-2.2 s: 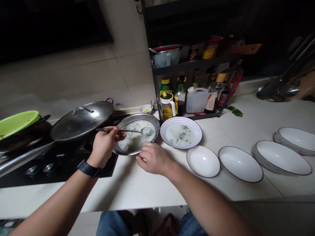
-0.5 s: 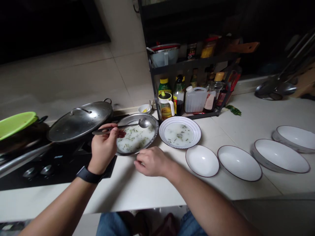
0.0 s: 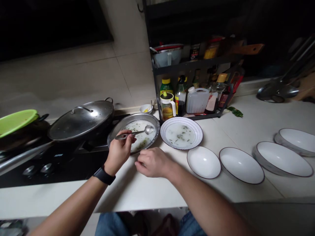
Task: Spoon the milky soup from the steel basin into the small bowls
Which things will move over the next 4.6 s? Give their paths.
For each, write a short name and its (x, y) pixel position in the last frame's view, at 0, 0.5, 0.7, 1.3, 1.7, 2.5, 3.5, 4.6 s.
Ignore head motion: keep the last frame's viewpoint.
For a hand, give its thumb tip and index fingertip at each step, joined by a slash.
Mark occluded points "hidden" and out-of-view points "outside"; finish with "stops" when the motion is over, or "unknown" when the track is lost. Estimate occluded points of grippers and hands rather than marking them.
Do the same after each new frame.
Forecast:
long metal spoon: (135, 133) (126, 131) (126, 126) (153, 126) (160, 134) (125, 132) (145, 125) (122, 127)
left hand: (133, 134)/(131, 133) (122, 128)/(119, 128) (121, 123)/(118, 123) (151, 122)/(148, 124) (151, 142)/(156, 138) (123, 130)/(121, 130) (140, 121)/(137, 122) (119, 125)/(117, 125)

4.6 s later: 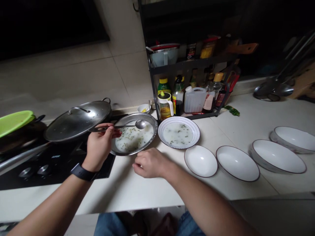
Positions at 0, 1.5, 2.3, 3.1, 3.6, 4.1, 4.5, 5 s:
long metal spoon: (119, 127) (136, 123) (161, 131) (116, 135) (116, 131) (127, 122) (150, 124) (155, 125)
left hand: (116, 125)/(114, 125) (129, 120)/(127, 119) (155, 142)/(159, 139) (115, 133)/(114, 133) (110, 129)/(108, 128) (120, 120)/(118, 119) (144, 121)/(142, 120) unknown
right hand: (134, 165)/(140, 167) (135, 165)/(140, 166) (135, 165)/(132, 157) (135, 164)/(140, 166) stops

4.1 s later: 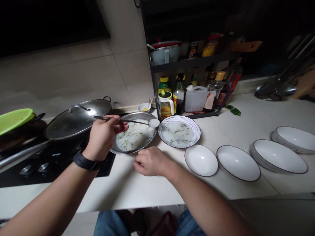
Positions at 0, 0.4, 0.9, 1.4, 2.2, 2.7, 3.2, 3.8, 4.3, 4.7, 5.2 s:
long metal spoon: (127, 121) (151, 123) (155, 124) (159, 125) (126, 134) (120, 131) (127, 119) (157, 128) (127, 121) (123, 129) (124, 130)
left hand: (121, 118)/(118, 117) (144, 120)/(142, 119) unknown
right hand: (135, 163)/(141, 165) (134, 164)/(139, 164) (135, 166)/(140, 164) (135, 165)/(139, 164) (135, 164)/(141, 165) (136, 164)/(141, 166) (135, 165)/(140, 165) (135, 165)/(136, 161) (135, 165)/(140, 165) stops

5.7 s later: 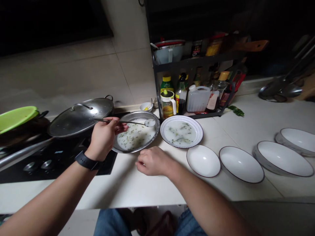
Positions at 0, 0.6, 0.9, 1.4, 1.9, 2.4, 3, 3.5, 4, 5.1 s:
long metal spoon: (125, 122) (152, 123) (164, 132) (126, 127) (124, 133) (122, 125) (149, 123) (157, 131) (120, 130) (127, 120)
left hand: (120, 118)/(118, 119) (149, 118)/(146, 120) (158, 144)/(164, 142) (124, 126)/(122, 126) (122, 130)/(119, 131) (116, 122)/(113, 122) (144, 116)/(141, 118) (151, 138)/(154, 133) (116, 130)/(117, 132) (122, 116)/(120, 117)
right hand: (137, 164)/(142, 164) (136, 165)/(141, 163) (138, 164)/(135, 154) (137, 163)/(142, 164) (138, 163)/(143, 165) (138, 163)/(143, 165) (137, 164)/(142, 164) (137, 164)/(139, 160) (138, 163)/(143, 164) (138, 164)/(142, 165)

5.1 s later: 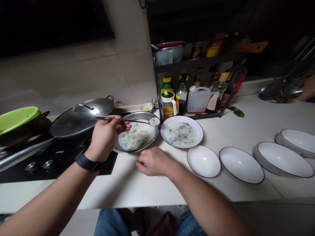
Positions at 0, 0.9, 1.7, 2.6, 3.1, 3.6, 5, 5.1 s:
long metal spoon: (128, 121) (153, 131) (117, 132) (124, 121) (153, 127) (155, 130) (122, 132) (122, 130)
left hand: (123, 117)/(120, 118) (147, 139)/(149, 134) (115, 130)/(115, 131) (119, 119)/(116, 119) (150, 122)/(147, 123) (149, 141)/(152, 135) (117, 129)/(114, 129) (117, 128)/(114, 128)

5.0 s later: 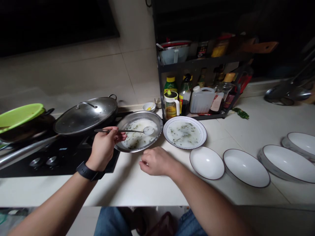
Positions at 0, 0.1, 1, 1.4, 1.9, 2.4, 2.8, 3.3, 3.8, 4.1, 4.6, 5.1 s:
long metal spoon: (125, 130) (125, 129) (158, 124) (165, 130) (157, 134) (149, 130) (146, 130) (136, 127) (127, 136) (126, 138) (123, 134) (126, 129)
left hand: (120, 128)/(117, 128) (120, 127)/(117, 126) (157, 121)/(154, 122) (156, 142)/(164, 138) (154, 140)/(155, 136) (142, 128)/(141, 129) (139, 127)/(137, 129) (130, 127)/(130, 127) (124, 137)/(125, 135) (120, 135)/(120, 137) (114, 130)/(115, 132) (119, 123)/(118, 126)
right hand: (141, 163)/(146, 165) (141, 163)/(146, 165) (139, 164)/(144, 163) (141, 163)/(139, 154) (162, 167)/(164, 170) (201, 128)/(203, 131) (200, 131)/(202, 133) (202, 125)/(202, 132) (197, 138)/(196, 135) (201, 160)/(198, 158) (181, 190)/(176, 183) (170, 174)/(166, 166)

